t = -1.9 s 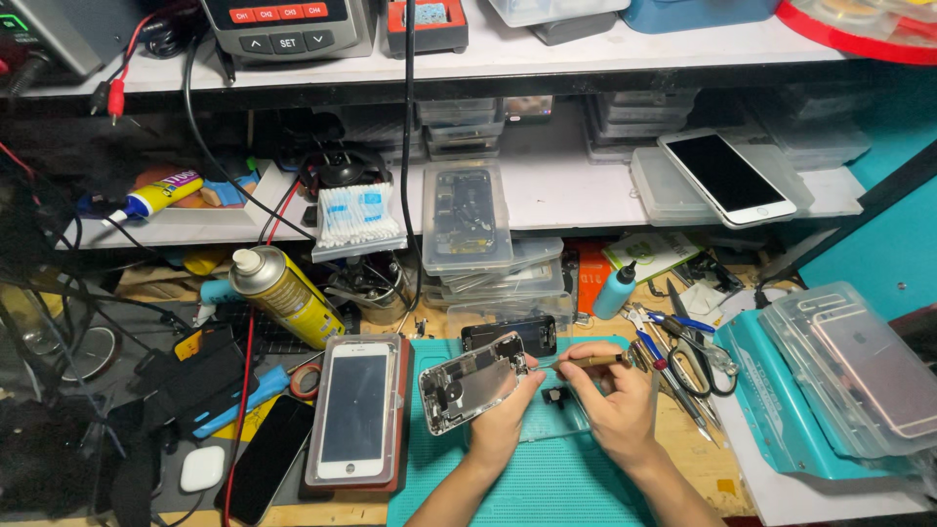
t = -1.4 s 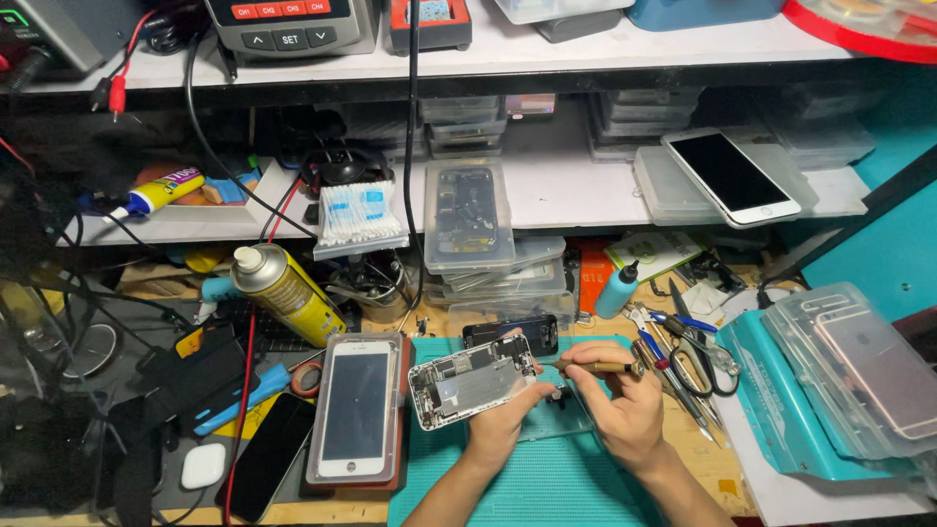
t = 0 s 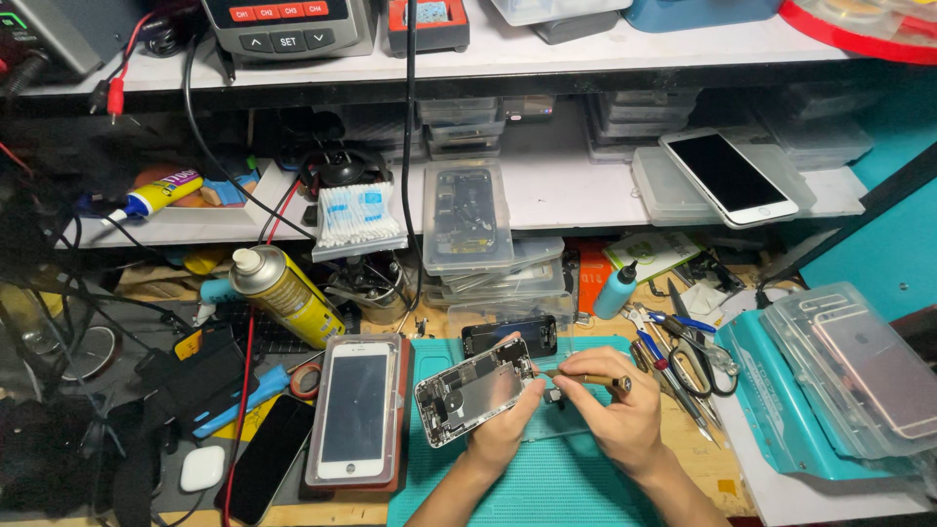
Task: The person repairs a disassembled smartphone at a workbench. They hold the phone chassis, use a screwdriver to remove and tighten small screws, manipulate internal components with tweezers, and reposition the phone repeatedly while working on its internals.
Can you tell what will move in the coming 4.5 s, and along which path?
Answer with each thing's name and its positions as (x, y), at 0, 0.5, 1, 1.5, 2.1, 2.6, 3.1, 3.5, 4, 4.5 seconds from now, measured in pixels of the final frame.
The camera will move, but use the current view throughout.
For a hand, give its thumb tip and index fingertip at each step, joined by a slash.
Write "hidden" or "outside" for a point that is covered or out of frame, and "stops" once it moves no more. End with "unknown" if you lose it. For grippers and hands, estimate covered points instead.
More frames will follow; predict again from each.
open silver phone chassis: (476, 389) (467, 381) (480, 374) (478, 381) (476, 376) (493, 375) (504, 382) stops
gold precision screwdriver: (589, 378) (572, 376) (571, 374) (566, 377) (567, 381) (577, 383) (591, 388) stops
left hand: (539, 383)/(522, 340) (509, 362)/(525, 362) (515, 360)/(523, 340) (508, 363)/(518, 351) (510, 367)/(524, 361) (519, 371)/(534, 363) (531, 378)/(545, 370) stops

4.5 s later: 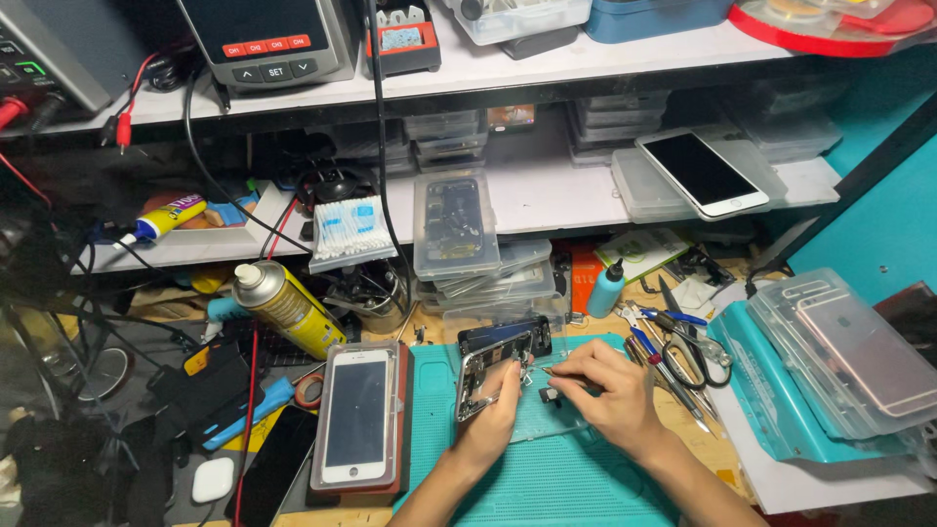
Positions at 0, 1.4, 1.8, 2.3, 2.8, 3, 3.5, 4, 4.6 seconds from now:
open silver phone chassis: (492, 375) (468, 361) (457, 359) (448, 356) (457, 349) (458, 344) (467, 341) (496, 350) (512, 356)
gold precision screwdriver: (572, 379) (597, 353) (588, 355) (590, 368) (594, 370) (587, 373) (574, 376) (588, 374) (582, 382)
left hand: (514, 369)/(529, 363) (516, 365)/(530, 361) (505, 364)/(519, 368) (483, 369)/(487, 370) (481, 360)/(479, 330) (485, 358)/(486, 336) (475, 363)/(430, 316) (500, 374)/(501, 358) (518, 391)/(515, 378)
right hand: (557, 380)/(559, 369) (594, 355)/(585, 347) (582, 355)/(577, 352) (578, 376)/(575, 363) (582, 375)/(583, 367) (580, 378)/(581, 373) (570, 377)/(574, 374) (571, 377)/(566, 367) (565, 385)/(554, 381)

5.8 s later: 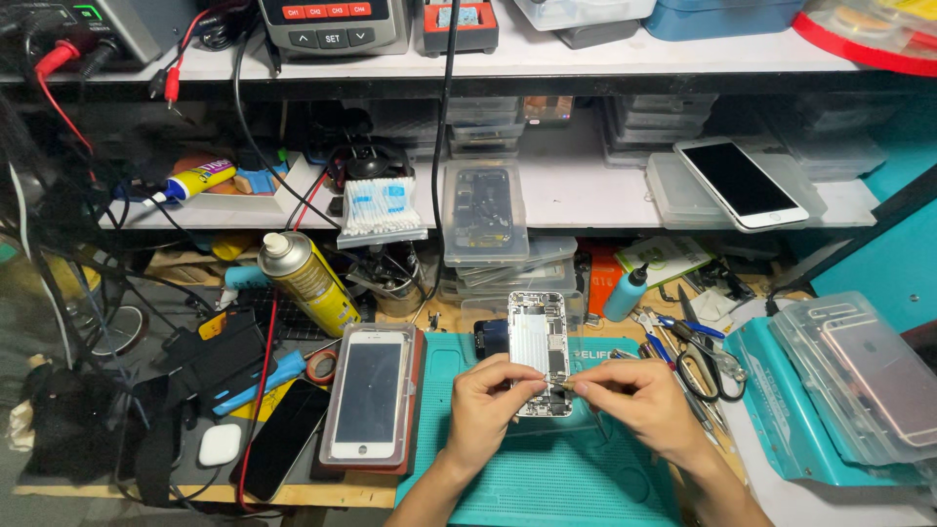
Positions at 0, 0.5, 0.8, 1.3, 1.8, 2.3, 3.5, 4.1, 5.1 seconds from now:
open silver phone chassis: (539, 353) (539, 353) (529, 348) (488, 348) (491, 351) (492, 362) (498, 380) (511, 386) (517, 386)
left hand: (539, 386)/(540, 380) (541, 385)/(536, 366) (529, 375)/(490, 324) (509, 352)/(519, 340) (534, 360)/(529, 318) (532, 365)/(540, 339) (532, 374)/(545, 355) (539, 365)/(542, 331) (540, 362)/(544, 330)
right hand: (584, 390)/(573, 382) (585, 388)/(574, 381) (592, 380)/(581, 373) (598, 382)/(592, 359) (601, 384)/(596, 364) (597, 386)/(593, 369) (584, 382)/(578, 361) (583, 375)/(583, 361) (582, 371)/(579, 361)

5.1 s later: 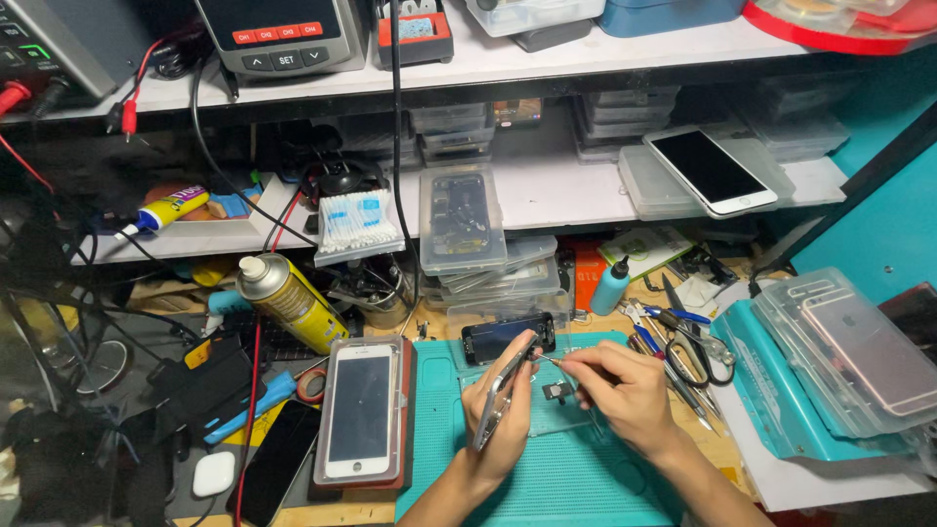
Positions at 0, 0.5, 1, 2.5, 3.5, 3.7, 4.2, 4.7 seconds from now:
open silver phone chassis: (504, 391) (503, 388) (478, 375) (475, 347) (512, 349) (517, 350) (500, 349) (461, 352)
gold precision screwdriver: (590, 370) (583, 374) (583, 375) (593, 354) (615, 343) (610, 347) (615, 340) (557, 357)
left hand: (525, 364)/(526, 332) (524, 368)/(526, 336) (510, 365)/(506, 329) (502, 362)/(489, 340) (536, 379)/(533, 359) (543, 383)/(540, 364) (523, 372)/(517, 349) (479, 367)/(475, 346)
right hand: (568, 369)/(564, 359) (565, 378)/(569, 358) (567, 376)/(564, 364) (576, 359)/(571, 349) (607, 347)/(599, 341) (606, 346)/(594, 345) (607, 341)/(596, 343) (544, 363)/(540, 373)

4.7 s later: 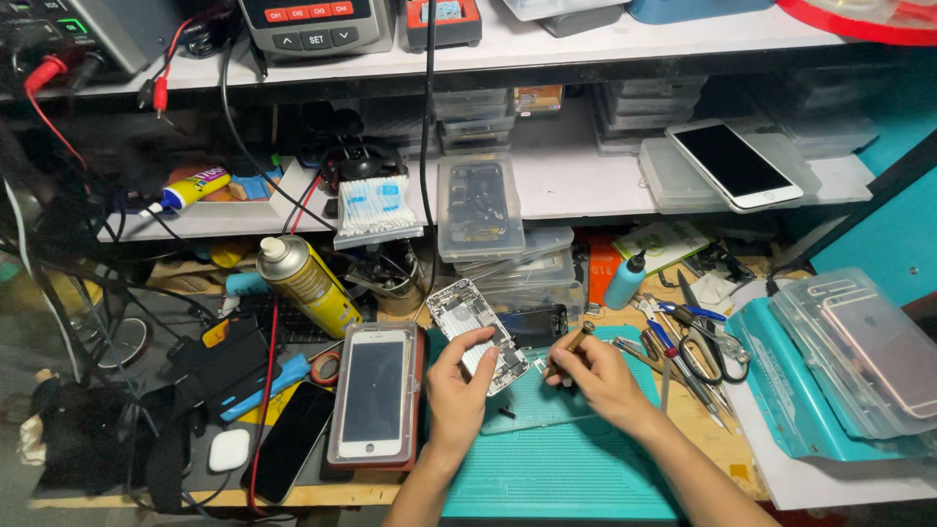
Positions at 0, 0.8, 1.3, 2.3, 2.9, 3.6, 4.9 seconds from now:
open silver phone chassis: (477, 337) (485, 333) (486, 330) (518, 340) (526, 347) (520, 345) (496, 326)
gold precision screwdriver: (571, 346) (595, 339) (587, 351) (613, 339) (609, 343) (610, 349) (600, 358)
left hand: (494, 352)/(491, 332) (503, 348)/(501, 328) (502, 343)/(501, 323) (547, 377)/(541, 357) (553, 381)/(550, 373) (549, 379)/(543, 372) (525, 351)/(504, 314)
right hand: (558, 351)/(553, 361) (585, 348)/(584, 344) (573, 360)/(572, 354) (610, 337)/(599, 339) (606, 339)/(595, 343) (602, 352)/(595, 349) (592, 371)/(618, 324)

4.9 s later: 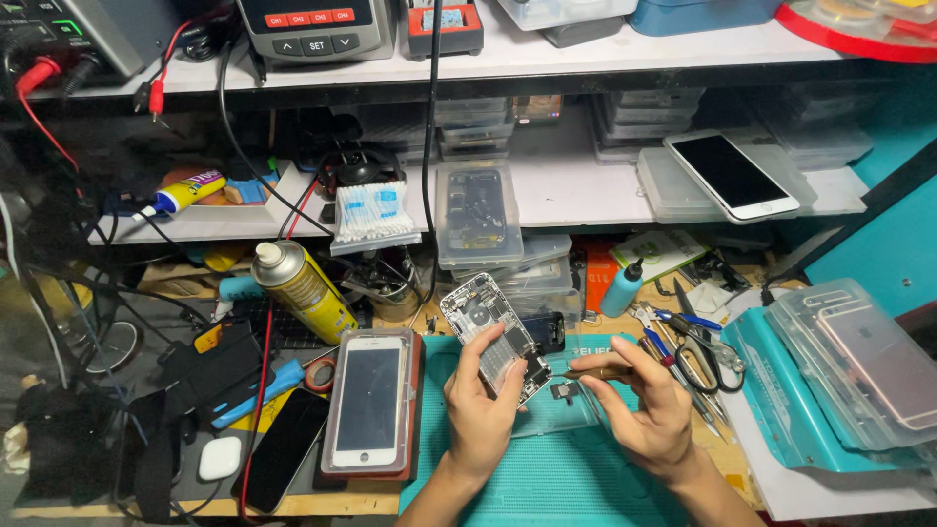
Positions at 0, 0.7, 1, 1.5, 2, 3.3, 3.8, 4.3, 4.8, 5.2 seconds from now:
open silver phone chassis: (495, 338) (502, 335) (507, 333) (517, 331) (520, 331) (510, 335) (510, 334) (514, 330) (531, 326) (542, 334)
gold precision screwdriver: (600, 372) (602, 368) (610, 365) (623, 358) (627, 352) (607, 352) (609, 352) (612, 351) (661, 336) (629, 351)
left hand: (524, 363)/(503, 326) (512, 352)/(508, 318) (514, 346)/(519, 315) (522, 341)/(531, 314) (526, 344)/(535, 318) (520, 348)/(531, 323) (518, 348)/(528, 325) (521, 343)/(533, 321) (538, 340)/(545, 317) (558, 350)/(545, 316)
right hand: (592, 384)/(619, 338) (587, 381)/(603, 330) (606, 377)/(615, 325) (617, 368)/(627, 317) (620, 360)/(636, 308) (602, 365)/(602, 314) (604, 364)/(607, 317) (609, 363)/(610, 320) (650, 348)/(649, 323) (602, 361)/(595, 358)

